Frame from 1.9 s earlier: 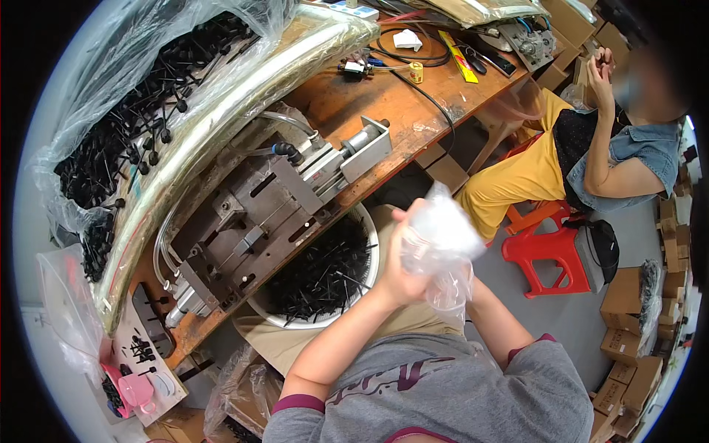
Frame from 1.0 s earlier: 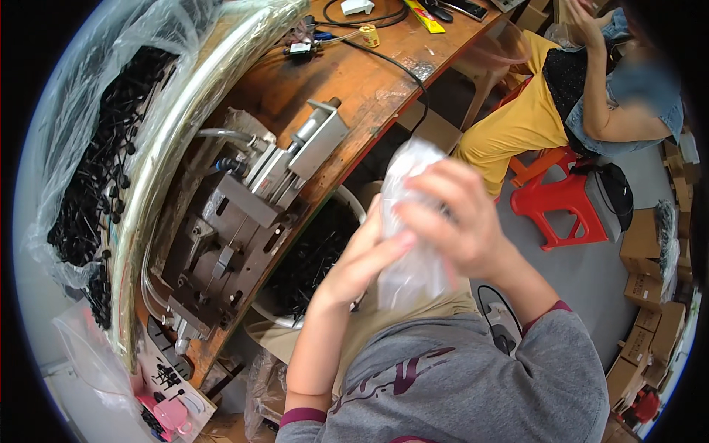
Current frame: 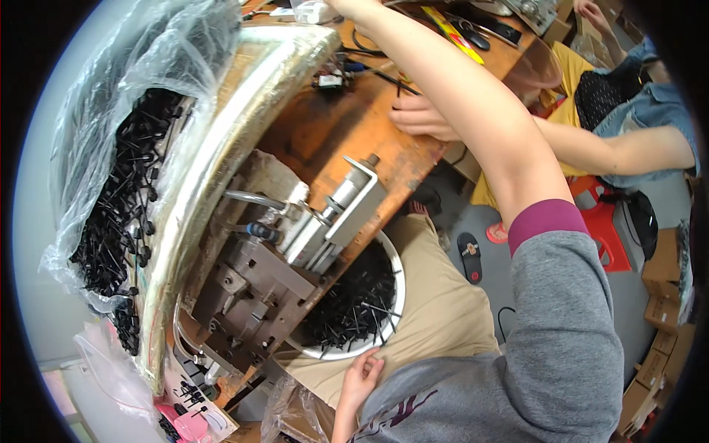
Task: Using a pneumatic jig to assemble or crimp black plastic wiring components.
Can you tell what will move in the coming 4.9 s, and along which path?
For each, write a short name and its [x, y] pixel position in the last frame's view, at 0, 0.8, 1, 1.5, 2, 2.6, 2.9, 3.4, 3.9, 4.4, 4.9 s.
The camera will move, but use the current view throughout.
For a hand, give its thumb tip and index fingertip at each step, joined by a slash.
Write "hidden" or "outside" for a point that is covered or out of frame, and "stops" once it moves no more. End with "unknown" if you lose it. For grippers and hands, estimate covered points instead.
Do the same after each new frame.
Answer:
black plastic stem with cap: [399, 87] [399, 87] [399, 87] [399, 87] [422, 120] [344, 284] [336, 352] [279, 402] [214, 364] [212, 360] [213, 356]
left hand: [381, 363]/[377, 350] [369, 357]/[372, 354] [372, 356]/[375, 352] [371, 354]/[373, 350] [367, 356]/[365, 350] [379, 344]/[375, 336] [361, 356]/[353, 347] [286, 405]/[269, 401] [222, 366]/[215, 368] [220, 361]/[213, 364] [219, 360]/[208, 363]
right hand: outside [297, 37]/[307, 26] [322, 22]/[327, 12] [396, 85]/[399, 59] [418, 117]/[429, 119] [342, 312]/[372, 299] [332, 357]/[340, 349] [297, 406]/[276, 393] [341, 394]/[326, 392] [352, 389]/[338, 387] [353, 392]/[340, 387]

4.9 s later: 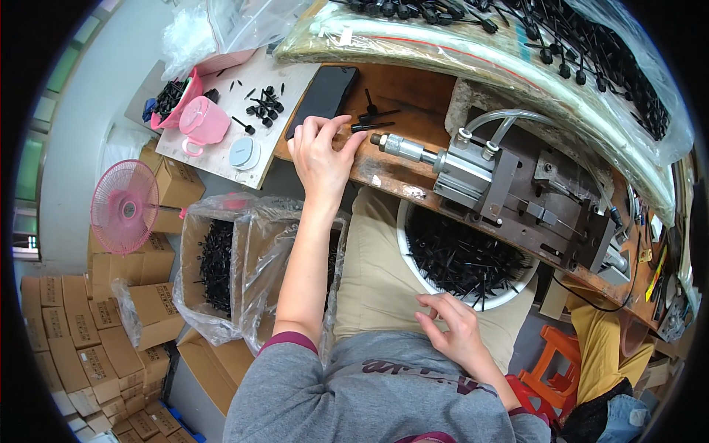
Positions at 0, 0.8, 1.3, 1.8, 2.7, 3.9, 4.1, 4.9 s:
black plastic stem with cap: [364, 127] [360, 116] [363, 98] [374, 94] [380, 120] hidden hidden hidden
black plastic stem with cap: [371, 116] hidden hidden hidden [352, 109] [374, 106] stops
left hand: [359, 136]/[347, 122] [362, 123]/[360, 110] [359, 107]/[359, 86] [368, 105]/[360, 92] [355, 117]/[344, 109] [359, 108]/[354, 103] [340, 106]/[330, 102] [536, 356]/[550, 328]
right hand: [420, 315]/[422, 301] [420, 320]/[423, 308] [420, 320]/[422, 309] [421, 318]/[423, 308] [420, 317]/[423, 308] [416, 320]/[417, 308] [420, 317]/[422, 303] [496, 320]/[511, 252]

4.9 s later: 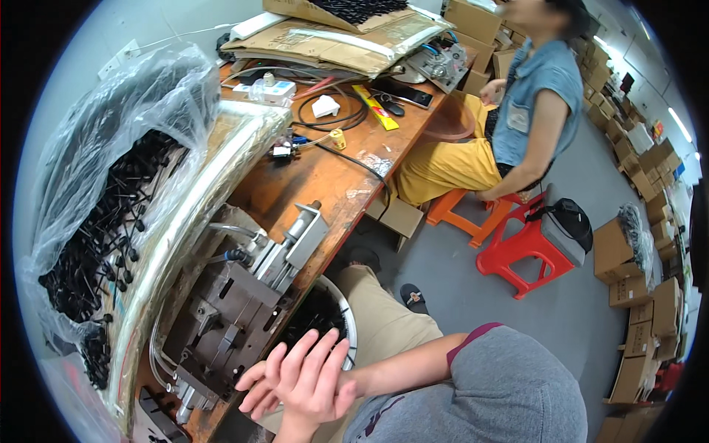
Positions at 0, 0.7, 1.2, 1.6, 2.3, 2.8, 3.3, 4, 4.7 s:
black plastic stem with cap: hidden hidden hidden hidden hidden hidden hidden [155, 175] [215, 362]
left hand: [343, 381]/[328, 351] outside/[232, 415] [282, 377]/[265, 348] [368, 410]/[347, 382] outside/[186, 426] [220, 436]/[181, 438] [292, 415]/[260, 416] [300, 405]/[282, 399] [263, 375]/[241, 369]
right hand: [307, 403]/[249, 381] [275, 376]/[253, 404] [282, 378]/[286, 413] [256, 285]/[253, 352] outside [171, 339]/[158, 325] [133, 273]/[124, 227] [143, 198]/[138, 194] [262, 340]/[241, 327]

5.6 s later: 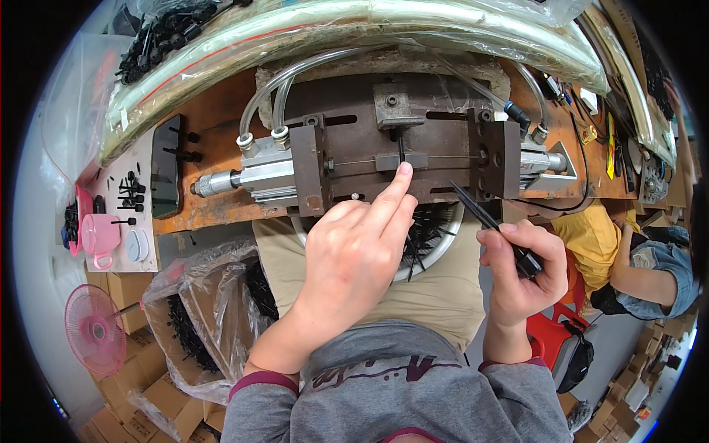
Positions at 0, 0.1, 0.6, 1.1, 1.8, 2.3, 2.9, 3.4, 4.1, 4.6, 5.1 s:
black plastic stem with cap: [401, 150] [402, 150] [403, 149] [403, 177] hidden hidden hidden hidden hidden hidden hidden
black plastic stem with cap: [487, 219] [489, 225] [463, 225] [454, 230] [435, 249] [434, 256] [435, 251] [402, 151] [403, 161] hidden hidden
black plastic stem with cap: [497, 225] [496, 225] [491, 217] [481, 216] [484, 225] [487, 232] [485, 234] [496, 227] [439, 195] [402, 153] [407, 174]
left hand: [400, 228]/[402, 204] [401, 226]/[402, 204] [401, 221]/[400, 203] [425, 270]/[429, 234] [416, 315]/[423, 289] [410, 318]/[413, 295] [412, 310]/[418, 284] [403, 226]/[403, 203] [401, 239]/[402, 218] [390, 296]/[394, 263] [402, 299]/[410, 269]
right hand: [480, 237]/[504, 229] [477, 234]/[501, 227] [461, 263]/[463, 242] [447, 265]/[448, 240] [467, 223]/[443, 219] [450, 222]/[433, 227] [451, 223]/[436, 220] [487, 267]/[498, 198] [436, 244]/[446, 224] [412, 227]/[410, 210] outside

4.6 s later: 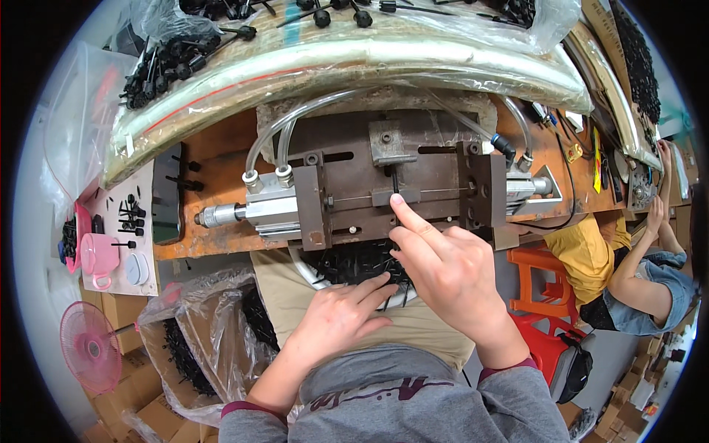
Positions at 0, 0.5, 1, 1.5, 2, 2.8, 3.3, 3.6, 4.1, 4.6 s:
black plastic stem with cap: [395, 185] [401, 205] hidden hidden hidden hidden hidden hidden hidden hidden
black plastic stem with cap: hidden hidden [370, 7] [425, 12] [479, 3] [398, 194] [396, 185] [398, 186] [408, 242] hidden
black plastic stem with cap: hidden hidden hidden [436, 12] [483, 12] [505, 219] [481, 257] [465, 266] [448, 263] [353, 322]
small bunch of black plastic stems: [361, 16] [361, 16] [348, 3] [376, 15] [426, 23] stops
left hand: [387, 321]/[390, 290] [398, 323]/[406, 295] [385, 325]/[395, 304] [388, 327]/[401, 305] [386, 315]/[391, 279] [396, 265]/[404, 242] [394, 255]/[399, 234] [391, 253]/[396, 234] [426, 323]/[437, 301] [357, 341]/[352, 327]
right hand: [407, 256]/[405, 240] [351, 33]/outside [345, 31]/[354, 18] [415, 19]/[413, 11] [474, 15]/outside [488, 232]/[485, 208] [465, 257]/[470, 244] [450, 259]/[466, 265] [439, 261]/[444, 264] [432, 186]/[410, 172]

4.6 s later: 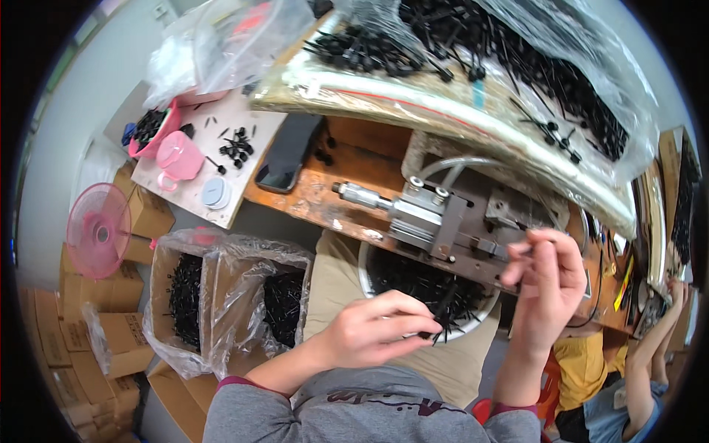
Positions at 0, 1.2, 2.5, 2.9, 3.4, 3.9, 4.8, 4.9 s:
black plastic stem with cap: [432, 323] [290, 175] hidden hidden hidden hidden hidden hidden
left hand: [424, 342]/[435, 326] [298, 182]/[296, 172] [375, 303]/[390, 281] [367, 291]/[376, 269] [336, 246]/[328, 223] [345, 246]/[339, 224] [344, 257]/[335, 245] [347, 257]/[343, 241]
right hand: [541, 243]/[532, 230] [412, 345]/[413, 339] [435, 340]/[437, 338] [416, 346]/[420, 343] [513, 349]/[514, 352] [443, 342]/[444, 344] [423, 342]/[425, 327] [430, 340]/[435, 329]

